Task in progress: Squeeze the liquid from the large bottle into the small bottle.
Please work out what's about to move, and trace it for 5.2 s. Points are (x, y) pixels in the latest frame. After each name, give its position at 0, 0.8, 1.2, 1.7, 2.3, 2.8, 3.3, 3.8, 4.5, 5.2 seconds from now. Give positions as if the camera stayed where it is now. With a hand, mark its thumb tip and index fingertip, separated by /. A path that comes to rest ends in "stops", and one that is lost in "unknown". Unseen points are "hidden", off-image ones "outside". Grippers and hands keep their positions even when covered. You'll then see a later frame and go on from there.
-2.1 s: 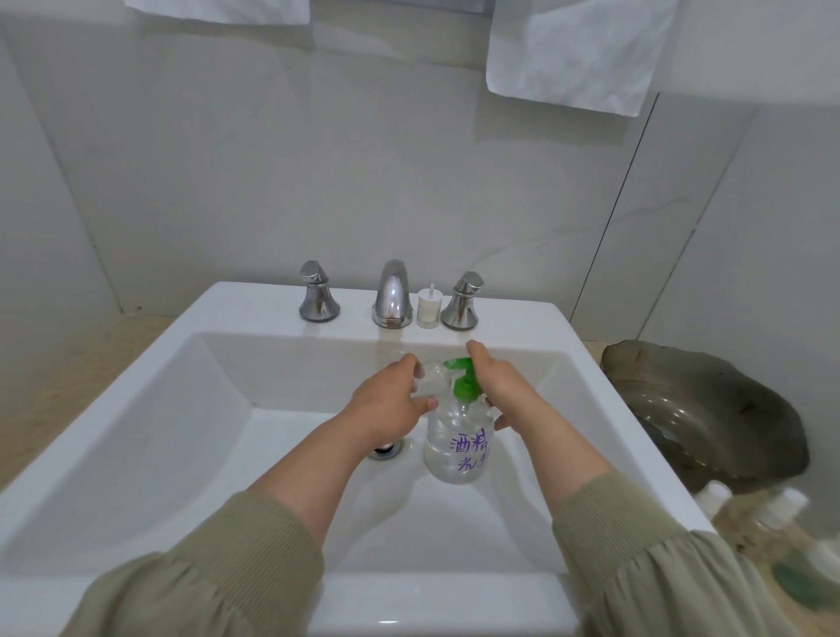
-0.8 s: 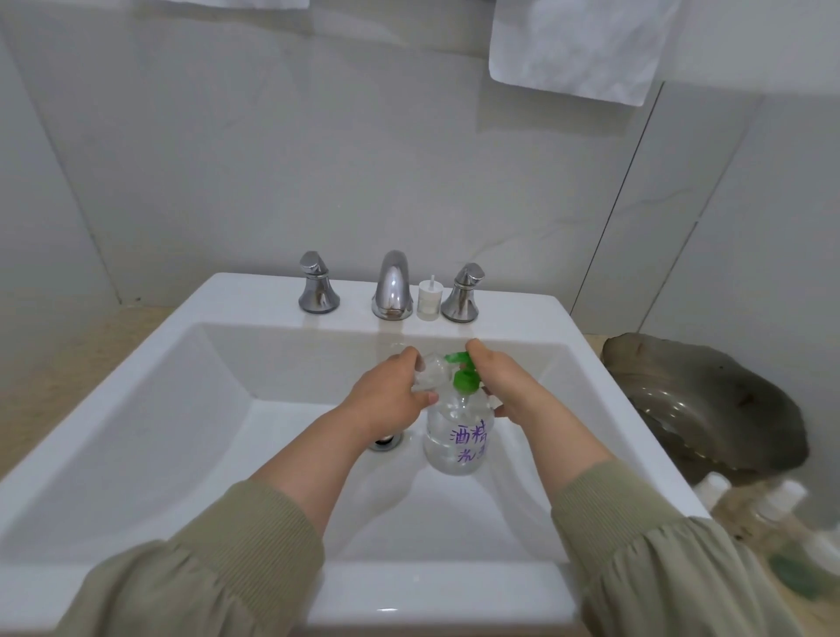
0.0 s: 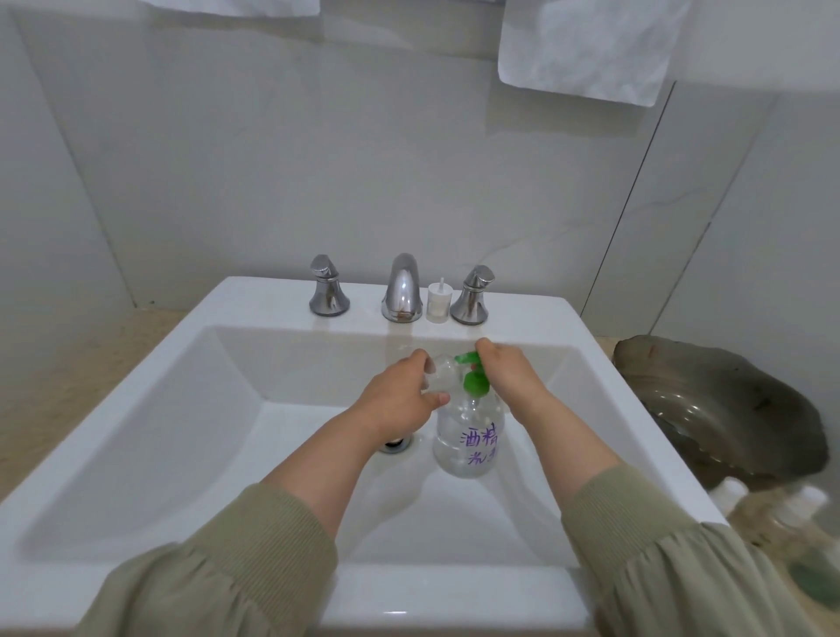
left hand: (449, 389)/(433, 371) (448, 389)/(433, 371) (446, 393)/(432, 373) (446, 399)/(431, 375) (447, 403)/(430, 377) (448, 388)/(433, 365) (444, 399)/(428, 373) (444, 389)/(432, 365) (443, 406)/(429, 381) (444, 395)/(432, 371)
right hand: (480, 344)/(472, 365) (476, 340)/(467, 362) (464, 346)/(457, 373) (462, 348)/(461, 375) (462, 346)/(467, 374) (468, 330)/(463, 357) (461, 347)/(460, 376) (464, 339)/(458, 373) (456, 351)/(468, 376) (456, 345)/(467, 381)

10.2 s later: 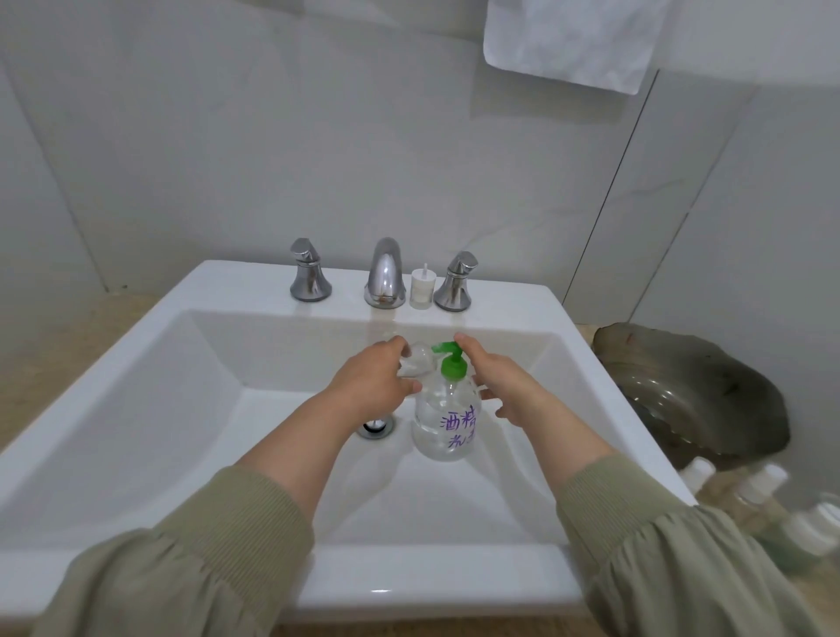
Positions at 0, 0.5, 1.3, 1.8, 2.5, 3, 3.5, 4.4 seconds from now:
right hand: (455, 334)/(462, 367) (452, 330)/(460, 357) (454, 327)/(460, 349) (452, 333)/(453, 357) (446, 334)/(447, 359) (450, 326)/(446, 350) stops

